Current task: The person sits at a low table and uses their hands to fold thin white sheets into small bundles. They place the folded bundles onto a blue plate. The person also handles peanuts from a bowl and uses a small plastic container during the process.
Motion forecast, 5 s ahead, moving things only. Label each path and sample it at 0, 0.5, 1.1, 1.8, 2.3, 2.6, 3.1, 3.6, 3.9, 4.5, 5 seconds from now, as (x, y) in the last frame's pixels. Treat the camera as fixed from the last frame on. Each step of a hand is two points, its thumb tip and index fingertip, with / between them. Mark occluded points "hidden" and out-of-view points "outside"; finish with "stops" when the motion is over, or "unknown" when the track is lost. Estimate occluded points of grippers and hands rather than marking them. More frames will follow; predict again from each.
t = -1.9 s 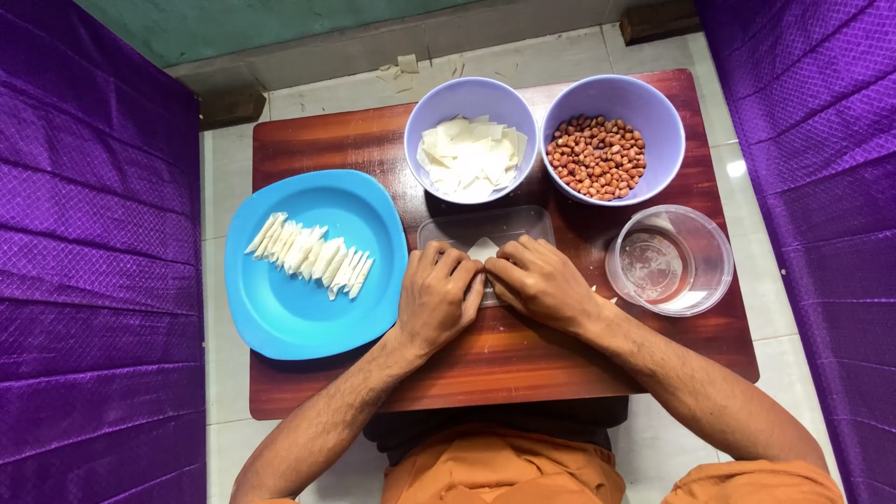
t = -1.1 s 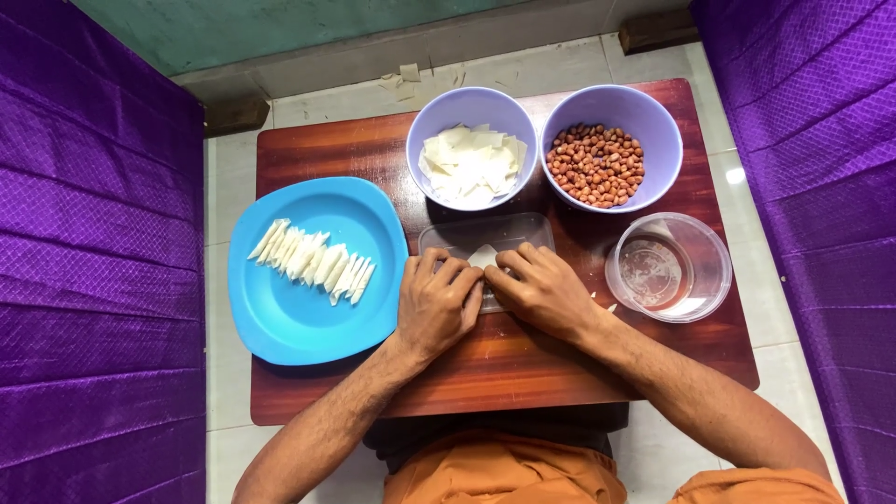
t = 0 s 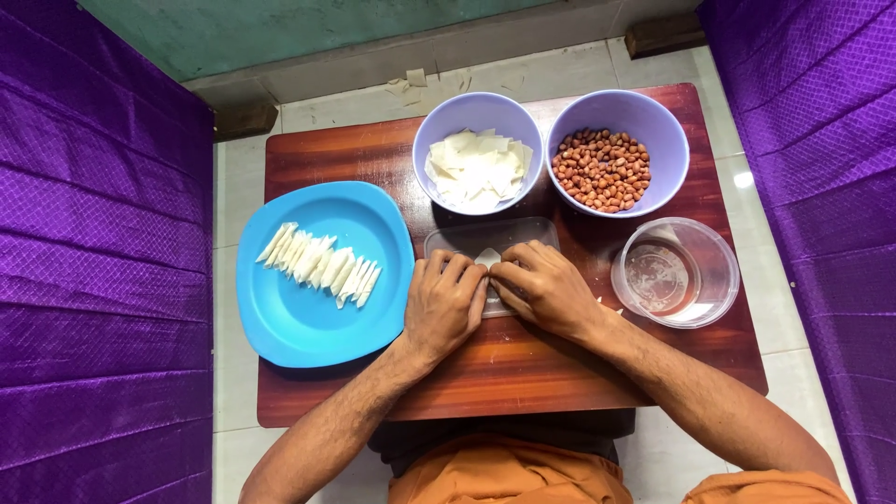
left hand: (483, 275)/(483, 272) (485, 274)/(484, 270) (483, 275)/(483, 272) (487, 274)/(483, 272) (484, 272)/(482, 269) (484, 272)/(482, 270) (490, 278)/(487, 270) (484, 269)/(489, 255) (474, 258)/(461, 221) (484, 274)/(470, 236) (474, 262)/(458, 230)
right hand: (499, 280)/(496, 273) (498, 278)/(496, 270) (498, 277)/(492, 266) (500, 277)/(495, 271) (501, 275)/(495, 269) (498, 274)/(494, 266) (501, 276)/(502, 275) (494, 262)/(487, 270) (494, 274)/(489, 237) (490, 265)/(487, 261) (484, 269)/(478, 254)

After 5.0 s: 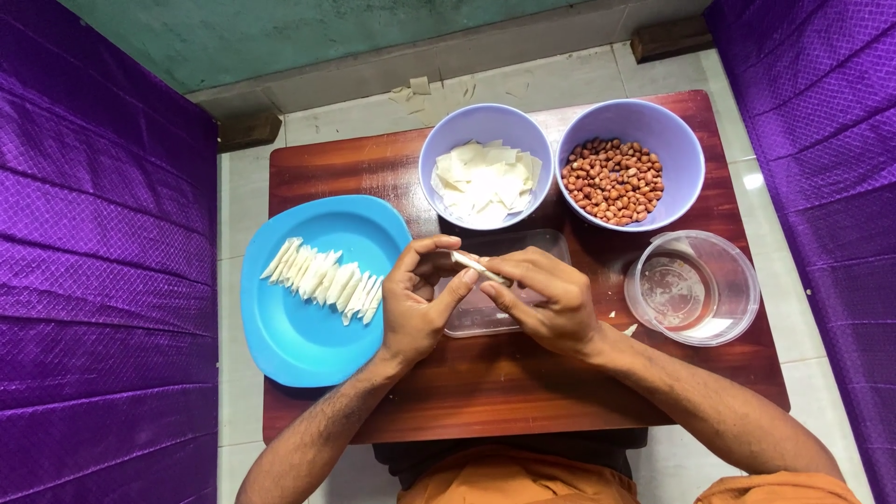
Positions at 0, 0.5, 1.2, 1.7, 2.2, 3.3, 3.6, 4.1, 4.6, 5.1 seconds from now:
thin white pastry sheet (roll wrapper): (477, 267) (461, 255) (459, 259) (472, 265) (472, 268) (474, 274) (473, 273) (476, 265) (483, 276) (480, 287)
left hand: (477, 274)/(460, 242) (468, 266)/(439, 230) (464, 267)/(436, 227) (469, 278)/(457, 239) (468, 279)/(455, 236) (472, 281)/(446, 234) (471, 281)/(447, 237) (477, 275)/(450, 242) (495, 289)/(468, 259) (500, 295)/(478, 261)
right hand: (487, 282)/(481, 267) (477, 284)/(477, 252) (486, 277)/(483, 238) (620, 320)/(671, 250) (663, 289)/(689, 264) (503, 277)/(489, 276) (502, 276)/(492, 269) (499, 282)/(485, 270) (500, 282)/(497, 277) (505, 278)/(505, 285)

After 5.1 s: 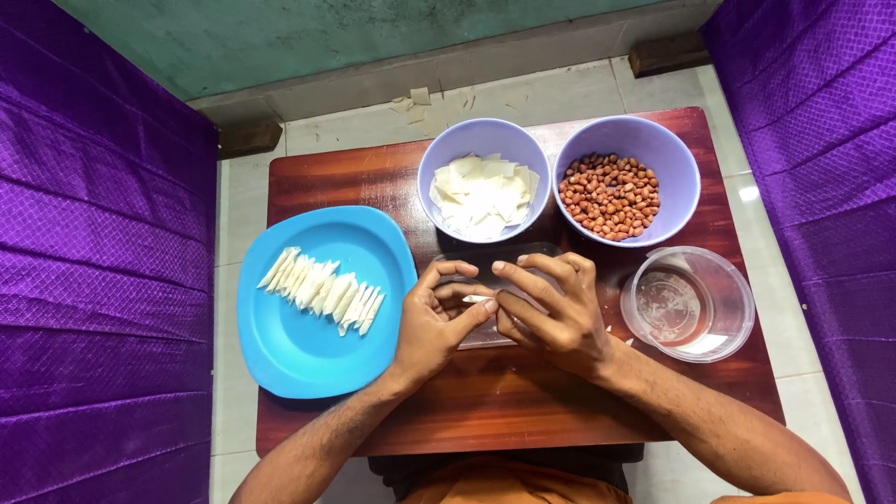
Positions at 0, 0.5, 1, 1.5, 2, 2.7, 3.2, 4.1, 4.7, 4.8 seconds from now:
thin white pastry sheet (roll wrapper): (477, 298) (473, 292) (476, 295) (474, 294) (479, 302) (453, 267) (493, 300) (495, 296) (502, 295) (503, 296)
left hand: (497, 307)/(475, 272) (469, 289)/(468, 264) (476, 292)/(464, 263) (477, 293)/(466, 271) (484, 299)/(469, 286) (450, 275)/(427, 261) (496, 305)/(478, 294) (494, 306)/(477, 283) (499, 307)/(497, 292) (505, 316)/(500, 296)
right hand: (502, 291)/(502, 297) (514, 294)/(509, 260) (501, 302)/(499, 306) (498, 294)/(493, 295) (481, 324)/(485, 286) (495, 301)/(497, 282) (497, 310)/(497, 291) (494, 311)/(499, 304) (503, 304)/(506, 301) (503, 303)/(505, 298)

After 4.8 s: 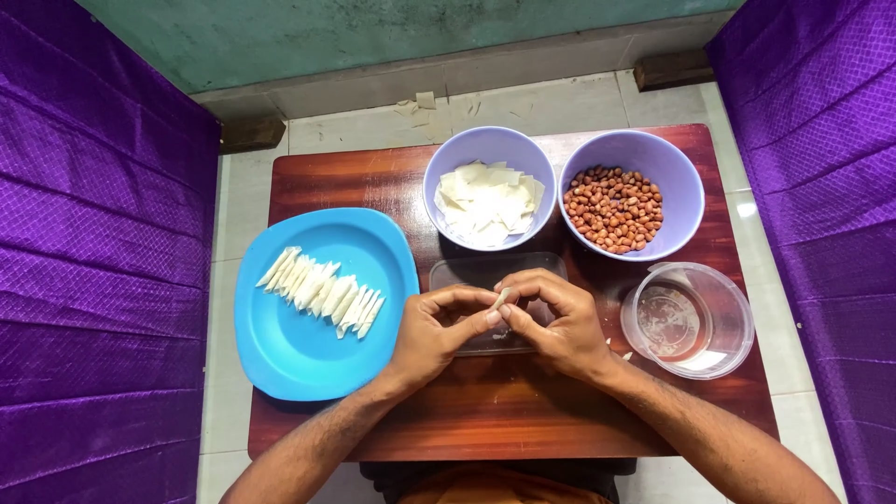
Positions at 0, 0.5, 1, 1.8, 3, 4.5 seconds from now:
thin white pastry sheet (roll wrapper): (500, 301) (495, 297) (497, 306) (465, 299) (468, 298) (487, 298)
left hand: (501, 322)/(497, 302) (495, 313)/(478, 289) (498, 321)/(489, 302) (462, 301)/(437, 267) (469, 303)/(443, 277) (495, 304)/(499, 294)
right hand: (500, 308)/(502, 303) (501, 305)/(504, 302) (494, 320)/(503, 287) (512, 293)/(499, 278) (510, 292)/(498, 280) (497, 312)/(493, 295)

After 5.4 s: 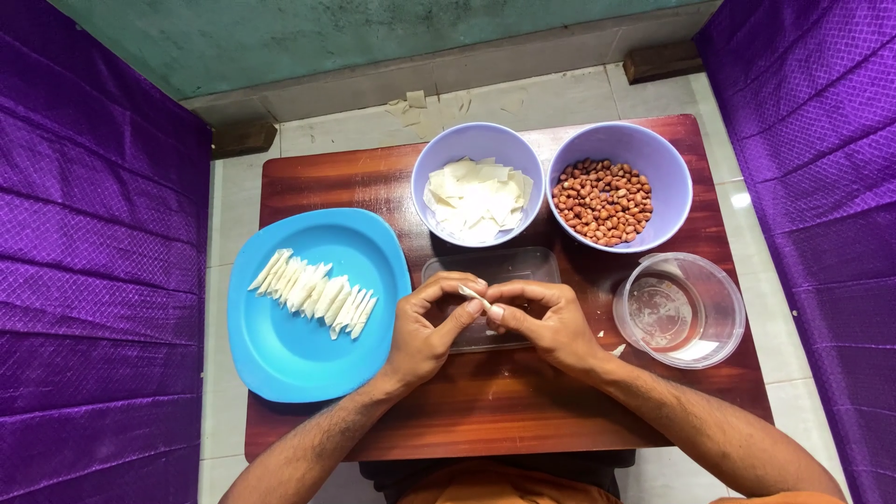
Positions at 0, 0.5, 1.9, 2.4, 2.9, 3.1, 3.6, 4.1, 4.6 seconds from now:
left hand: (479, 302)/(481, 289) (486, 306)/(484, 279) (463, 294)/(445, 268) (461, 296)/(444, 264) (459, 295)/(433, 271) (463, 295)/(440, 272) (460, 298)/(436, 275) (469, 296)/(443, 277) (478, 305)/(480, 295)
right hand: (491, 311)/(482, 298) (489, 323)/(482, 300) (495, 306)/(488, 274) (494, 306)/(486, 279) (493, 308)/(485, 279) (493, 306)/(485, 278) (493, 307)/(485, 279) (494, 306)/(486, 278) (493, 306)/(486, 262)

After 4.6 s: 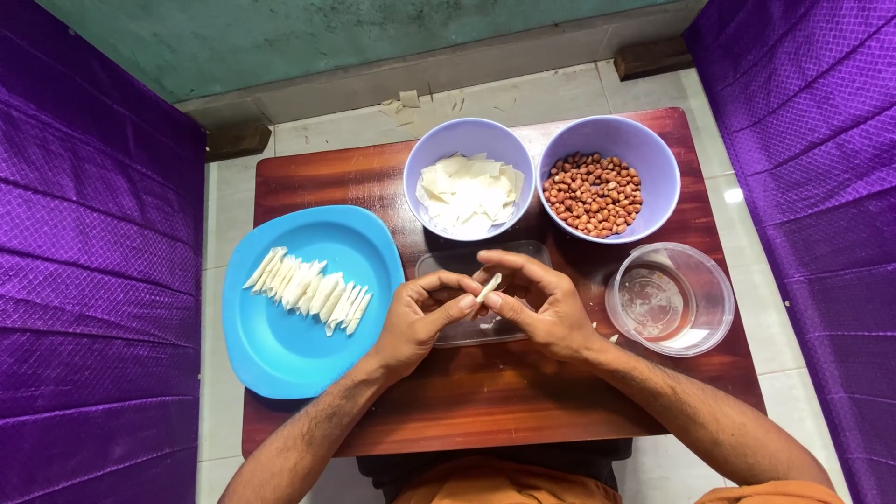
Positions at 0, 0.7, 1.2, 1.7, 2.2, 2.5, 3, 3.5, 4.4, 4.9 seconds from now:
thin white pastry sheet (roll wrapper): (486, 291) (461, 291) (451, 292) (447, 302) (403, 329) (309, 373) (247, 342) (268, 324) (324, 341) (324, 341)
left hand: (473, 298)/(474, 289) (474, 298)/(471, 284) (471, 301)/(466, 286) (475, 311)/(470, 290) (441, 317)/(440, 306) (373, 358)/(370, 354) (317, 337)/(310, 335) (326, 333)/(314, 336) (390, 238)/(377, 238) (434, 215)/(428, 196)
right hand: (488, 299)/(480, 256) (487, 301)/(484, 284) (483, 302)/(481, 287) (483, 300)/(477, 289) (457, 318)/(452, 310) (401, 352)/(392, 346) (340, 315)/(331, 314) (350, 306)/(350, 300) (470, 217)/(456, 195) (472, 203)/(461, 200)

